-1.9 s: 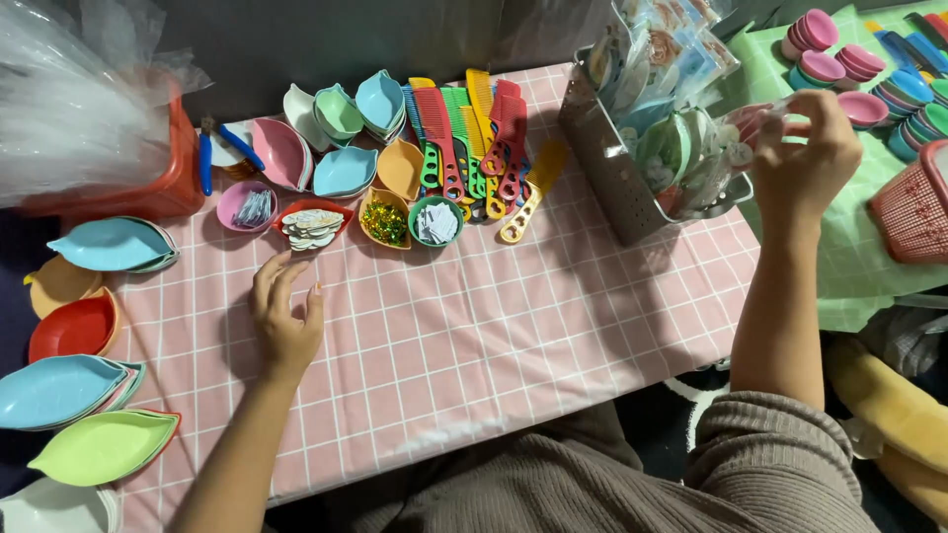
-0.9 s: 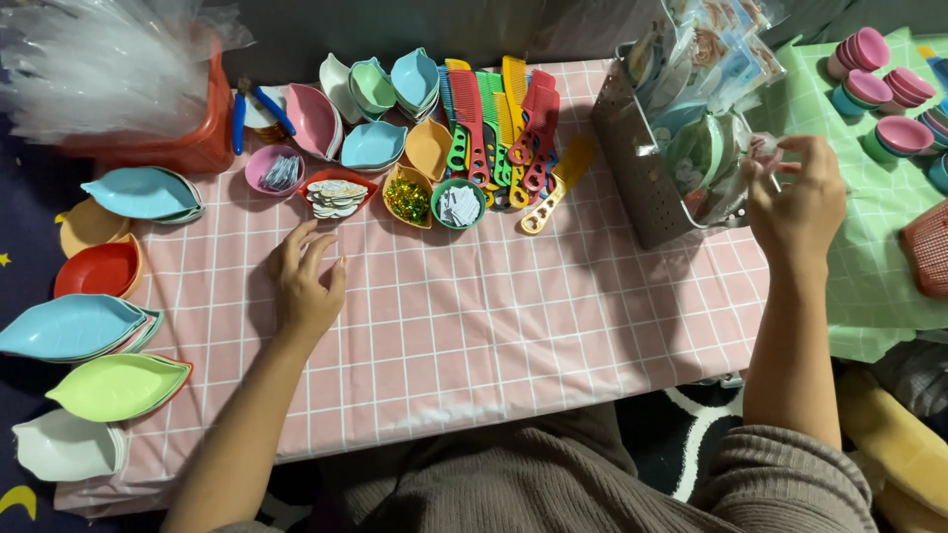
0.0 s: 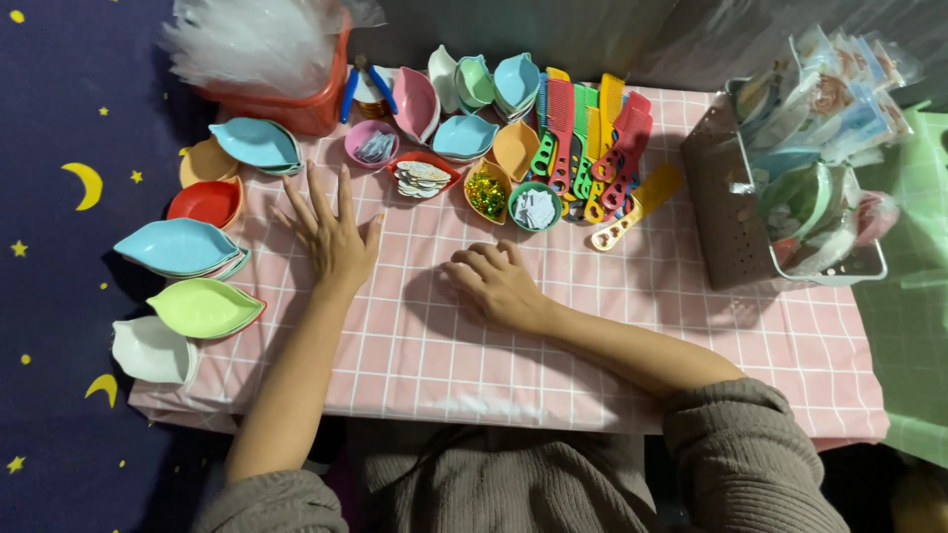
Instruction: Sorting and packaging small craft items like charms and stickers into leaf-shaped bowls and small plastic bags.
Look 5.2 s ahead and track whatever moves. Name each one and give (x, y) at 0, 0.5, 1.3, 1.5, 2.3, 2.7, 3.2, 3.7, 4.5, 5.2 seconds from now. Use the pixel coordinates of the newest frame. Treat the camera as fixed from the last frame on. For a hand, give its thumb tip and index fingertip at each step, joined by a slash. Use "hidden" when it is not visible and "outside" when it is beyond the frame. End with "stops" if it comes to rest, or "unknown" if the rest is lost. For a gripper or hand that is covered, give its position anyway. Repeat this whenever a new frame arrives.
small clear plastic bag: hidden hidden hidden hidden (426, 298) (412, 286) (403, 290) (397, 292) (400, 296) (434, 274)
blue leaf-shaped bowl: (255, 142) (255, 142) (255, 142) (255, 142) (255, 142) (255, 142) (255, 142) (255, 142) (282, 139) (405, 189)
left hand: (377, 218)/(343, 168) (331, 193)/(277, 150) (241, 53)/(261, 46) (208, 36)/outside (433, 248)/(420, 238) (412, 243)/(399, 240) (410, 233)/(402, 238) (296, 138)/(285, 139) (250, 150)/(214, 91) (380, 178)/(377, 144)
right hand: (455, 290)/(443, 265) (409, 281)/(406, 271) (416, 279)/(404, 264) (414, 277)/(402, 261) (427, 237)/(423, 218) (433, 230)/(432, 232) (426, 239)/(420, 228) (420, 248)/(425, 254) (428, 242)/(442, 261) (437, 235)/(452, 255)

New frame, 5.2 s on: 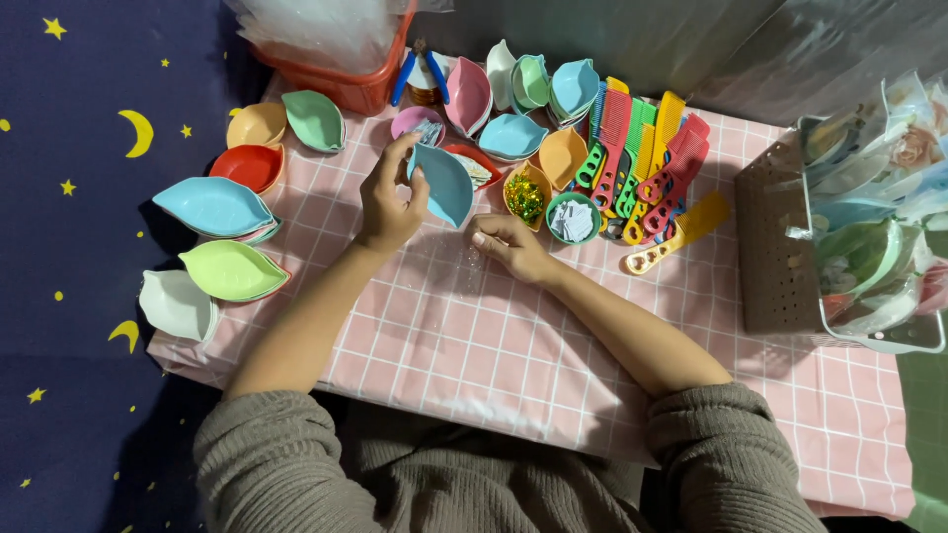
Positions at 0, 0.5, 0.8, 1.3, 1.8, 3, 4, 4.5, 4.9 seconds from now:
small clear plastic bag: (456, 274) (451, 271) (465, 276) (470, 259) (478, 252) (439, 204) (407, 160) (409, 170) (404, 178)
blue leaf-shaped bowl: (441, 185) (451, 197) (454, 203) (477, 181) (478, 196) (428, 197) (392, 151) (401, 162) (398, 170)
heart-shaped paper tag: hidden hidden hidden hidden hidden hidden (451, 157) (458, 104) (388, 87)
left hand: (416, 168)/(419, 134) (427, 179)/(437, 150) (430, 182)/(440, 151) (456, 196)/(450, 162) (466, 213)/(471, 207) (416, 180)/(428, 188) (370, 130)/(389, 128) (379, 141)/(409, 130) (381, 144)/(404, 123)
right hand: (465, 235)/(477, 257) (468, 228)/(477, 245) (476, 218)/(483, 219) (498, 194)/(508, 151) (502, 191)/(499, 163) (534, 192)/(528, 189) (465, 150)/(453, 138) (475, 107)/(478, 56) (399, 81)/(372, 50)

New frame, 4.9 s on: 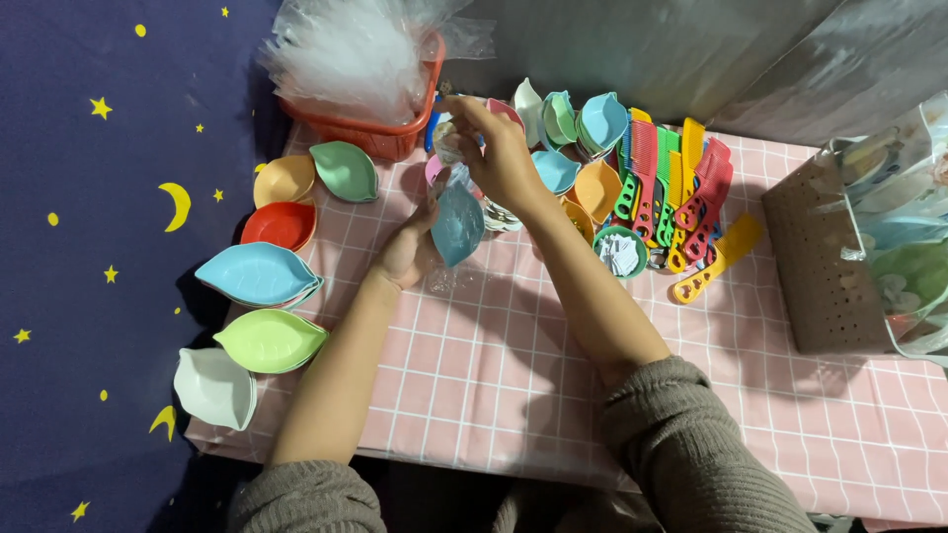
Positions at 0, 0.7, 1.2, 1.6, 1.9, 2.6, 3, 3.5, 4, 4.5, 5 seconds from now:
small clear plastic bag: (458, 230) (458, 236) (452, 218) (453, 214) (455, 213) (455, 217) (456, 216) (451, 210) (443, 201) (431, 197) (445, 209)
blue leaf-shaped bowl: (456, 224) (453, 228) (452, 207) (451, 205) (453, 205) (456, 223) (457, 225) (451, 220) (445, 209) (431, 207) (447, 222)
heart-shaped paper tag: (449, 144) (455, 188) (451, 185) (448, 197) (454, 214) (455, 228) (456, 232) (451, 225) (445, 215) (432, 215) (447, 233)
left hand: (437, 199)/(451, 173) (431, 197)/(452, 194) (452, 208)/(451, 181) (440, 213)/(442, 191) (441, 210)/(443, 181) (432, 197)/(451, 190) (434, 197)/(450, 193) (429, 199)/(428, 166) (417, 177)/(413, 151) (406, 186)/(418, 181) (425, 195)/(437, 190)
right hand: (458, 136)/(435, 109) (443, 193)/(438, 180) (463, 174)/(449, 144) (463, 166)/(437, 138) (460, 154)/(444, 136) (450, 178)/(446, 166) (452, 178)/(450, 158) (453, 165)/(456, 141) (440, 169)/(448, 170) (465, 141)/(445, 149) (462, 174)/(454, 183)

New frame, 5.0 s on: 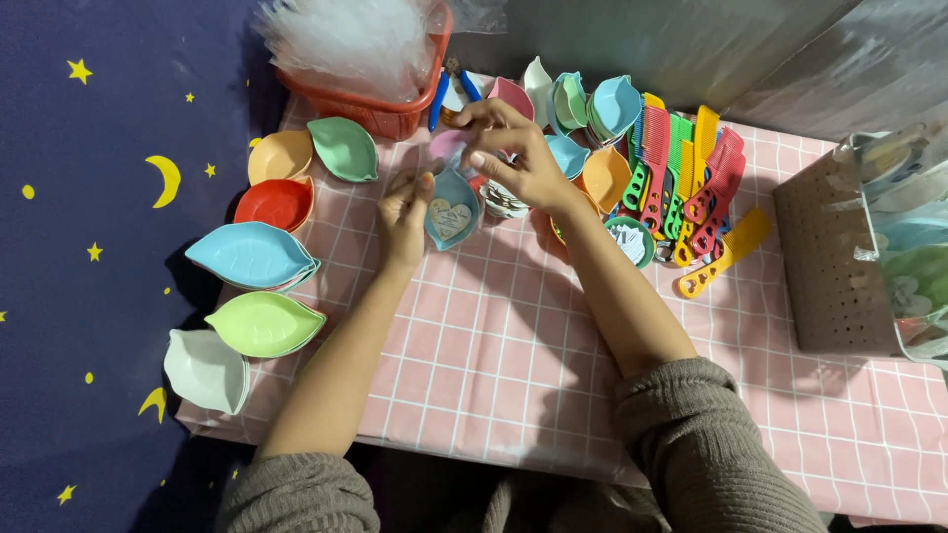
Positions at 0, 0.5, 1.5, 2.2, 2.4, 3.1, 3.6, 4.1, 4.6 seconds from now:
small clear plastic bag: (449, 194) (434, 180) (441, 207) (438, 222) (431, 219) (437, 210) (441, 210) stops
blue leaf-shaped bowl: (450, 207) (434, 190) (441, 218) (438, 237) (429, 230) (437, 220) (441, 213) (443, 214) hidden
heart-shaped paper tag: (450, 219) (434, 200) (451, 226) (441, 243) hidden hidden hidden hidden hidden
left hand: (428, 178)/(441, 173) (409, 173)/(412, 160) (427, 176)/(428, 177) (426, 171)/(428, 180) (425, 170)/(426, 173) (429, 173)/(429, 175) (432, 174)/(439, 167) (434, 177)/(432, 171) (434, 179)/(435, 178)
right hand: (469, 157)/(460, 167) (458, 139)/(447, 117) (445, 162)/(457, 191) (436, 179)/(442, 198) (429, 186)/(431, 195) (439, 175)/(446, 195) (445, 172)/(440, 180) stops

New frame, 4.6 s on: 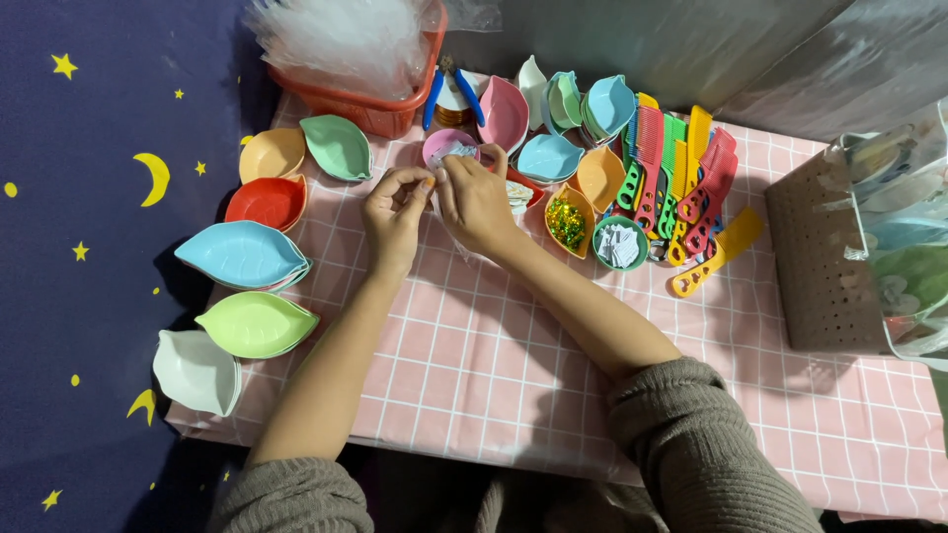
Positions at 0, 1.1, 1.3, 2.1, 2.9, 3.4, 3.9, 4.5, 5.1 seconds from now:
small clear plastic bag: (443, 212) (445, 217) (450, 228) (471, 260) (494, 280) (504, 273) (512, 278) (516, 271) (527, 285)
blue leaf-shaped bowl: hidden (446, 217) (450, 229) (471, 260) (494, 283) (504, 276) (511, 281) (516, 272) (523, 282)
heart-shaped paper tag: hidden (451, 223) (451, 234) (473, 270) (493, 296) (507, 289) (513, 292) (518, 283) (524, 295)
gold twist tie: hidden hidden hidden hidden hidden hidden hidden (583, 210) (531, 239)
left hand: (429, 179)/(430, 178) (426, 181)/(436, 173) (429, 185)/(439, 190) (450, 216)/(463, 222) (492, 236)/(496, 242) (491, 230)/(499, 234) (502, 240)/(508, 245) (505, 233)/(512, 232) (513, 237)/(514, 229)
right hand: (436, 173)/(442, 183) (432, 172)/(411, 171) (430, 180)/(402, 169) (543, 111)/(519, 105) (581, 227)/(577, 220) (586, 215)/(585, 214) (580, 233)/(585, 226) (586, 213)/(584, 209) (532, 245)/(531, 210)

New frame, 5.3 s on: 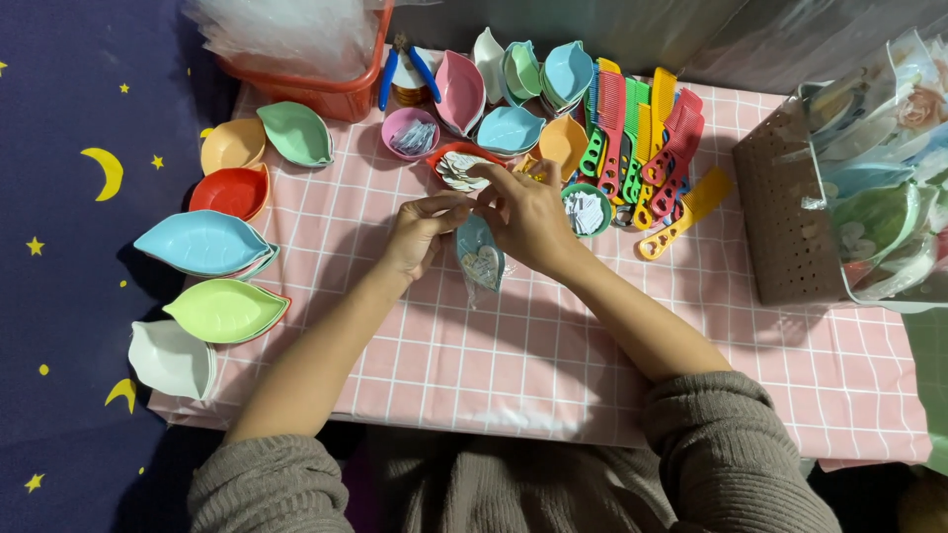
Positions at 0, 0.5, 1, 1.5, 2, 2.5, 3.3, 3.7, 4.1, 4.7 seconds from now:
small clear plastic bag: (478, 253) (474, 252) (473, 247) (468, 267) (467, 241) (465, 238) (460, 215) (462, 225) (458, 216) (453, 217)
blue leaf-shaped bowl: (478, 252) (474, 252) (475, 251) (469, 271) (468, 242) (466, 239) (460, 215) (462, 227) (456, 219) (453, 219)
heart-shaped paper tag: (480, 265) (475, 263) (475, 262) (467, 276) (466, 252) (462, 250) hidden hidden hidden hidden
gold twist tie: (474, 206) (467, 208) (465, 203) (467, 225) (471, 197) stops
left hand: (472, 207)/(470, 198) (472, 203)/(468, 188) (464, 206)/(461, 185) (478, 230)/(469, 195) (470, 203)/(458, 191) (466, 204)/(463, 195) (483, 216)/(481, 210) (489, 221)/(473, 205) (474, 213)/(468, 200) (463, 213)/(460, 197)
right hand: (476, 205)/(467, 174) (475, 205)/(459, 169) (467, 212)/(464, 186) (463, 235)/(450, 210) (471, 201)/(473, 197) (467, 196)/(467, 189) (472, 191)/(472, 177) (475, 193)/(475, 182) (470, 184)/(467, 172) (470, 190)/(469, 178)

